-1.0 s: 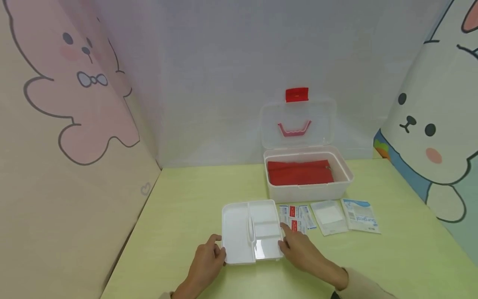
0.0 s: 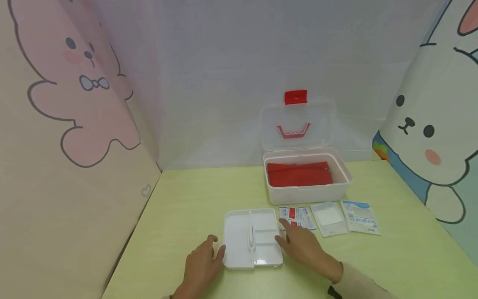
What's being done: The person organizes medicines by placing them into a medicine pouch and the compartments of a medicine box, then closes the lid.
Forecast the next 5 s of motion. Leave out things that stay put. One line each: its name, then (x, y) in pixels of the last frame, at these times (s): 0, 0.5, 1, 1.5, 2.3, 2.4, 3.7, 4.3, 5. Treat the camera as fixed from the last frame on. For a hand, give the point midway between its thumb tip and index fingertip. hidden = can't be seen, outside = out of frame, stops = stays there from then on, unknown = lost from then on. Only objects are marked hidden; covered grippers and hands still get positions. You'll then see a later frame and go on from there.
white compartment tray: (252, 239) (252, 239) (252, 240) (248, 238) (246, 233) (246, 233) (247, 223) stops
left hand: (222, 247) (241, 268) (241, 269) (233, 265) (215, 240) (216, 237) (222, 218) stops
right hand: (277, 230) (263, 209) (260, 211) (263, 212) (272, 223) (272, 224) (274, 231) (291, 219) (347, 208)

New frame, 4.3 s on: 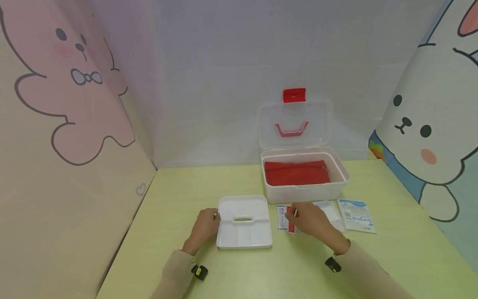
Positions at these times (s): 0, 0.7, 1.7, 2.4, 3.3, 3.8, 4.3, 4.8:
blue and white dressing packet: (357, 215) (357, 215) (357, 217) (363, 206) (330, 167) (276, 169) (245, 189) (242, 211)
right hand: (289, 219) (345, 207) (363, 212) (374, 198) (342, 160) (282, 166) (249, 190) (242, 208)

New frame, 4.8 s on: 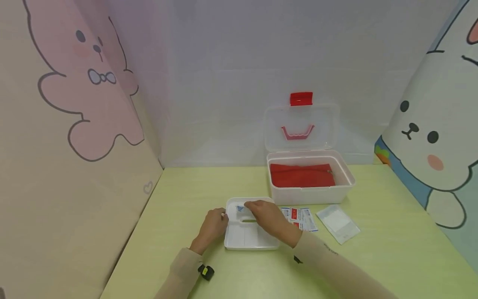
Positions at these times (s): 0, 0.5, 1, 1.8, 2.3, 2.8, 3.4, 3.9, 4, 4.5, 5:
gauze packet with white back: (338, 223) (338, 223) (338, 223) (338, 223) (338, 223) (338, 223) (337, 221) (336, 219) (336, 219) (345, 218) (361, 202)
right hand: (247, 208) (246, 215) (245, 211) (299, 182) (353, 189) (346, 213) (343, 220) (344, 220) (345, 218) (354, 213) (372, 196)

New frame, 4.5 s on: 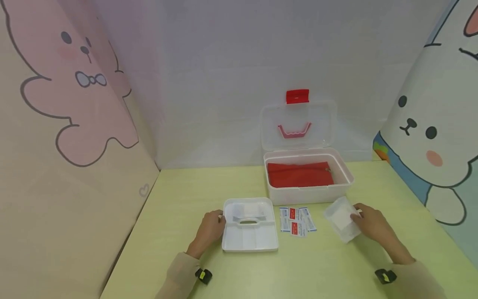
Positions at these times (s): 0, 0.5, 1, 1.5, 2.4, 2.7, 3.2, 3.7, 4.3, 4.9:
gauze packet with white back: (344, 219) (360, 204) (338, 171) (290, 172) (244, 210) (244, 213) (244, 212) (245, 211) (249, 209) (249, 209)
right hand: (353, 212) (371, 195) (350, 170) (297, 171) (249, 203) (247, 212) (245, 217) (245, 216) (249, 208) (287, 210)

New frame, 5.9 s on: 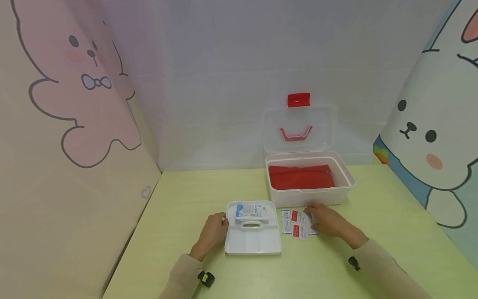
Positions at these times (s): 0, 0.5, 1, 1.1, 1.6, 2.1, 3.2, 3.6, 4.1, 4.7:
wrapped adhesive bandage: (311, 222) (313, 219) (316, 212) (316, 211) (299, 210) (272, 220) (252, 239) (249, 239) (248, 240) (252, 238)
right hand: (306, 220) (312, 216) (312, 206) (310, 206) (296, 205) (272, 213) (252, 234) (256, 237) (246, 240) (252, 239)

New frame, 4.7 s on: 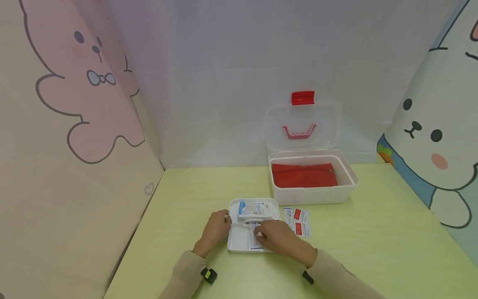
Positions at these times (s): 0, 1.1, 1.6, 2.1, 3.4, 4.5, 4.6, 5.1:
red and white wipe sachet: (300, 215) (300, 215) (300, 215) (304, 214) (287, 208) (270, 241) stops
right hand: (255, 237) (294, 213) (300, 215) (304, 212) (287, 205) (269, 236) stops

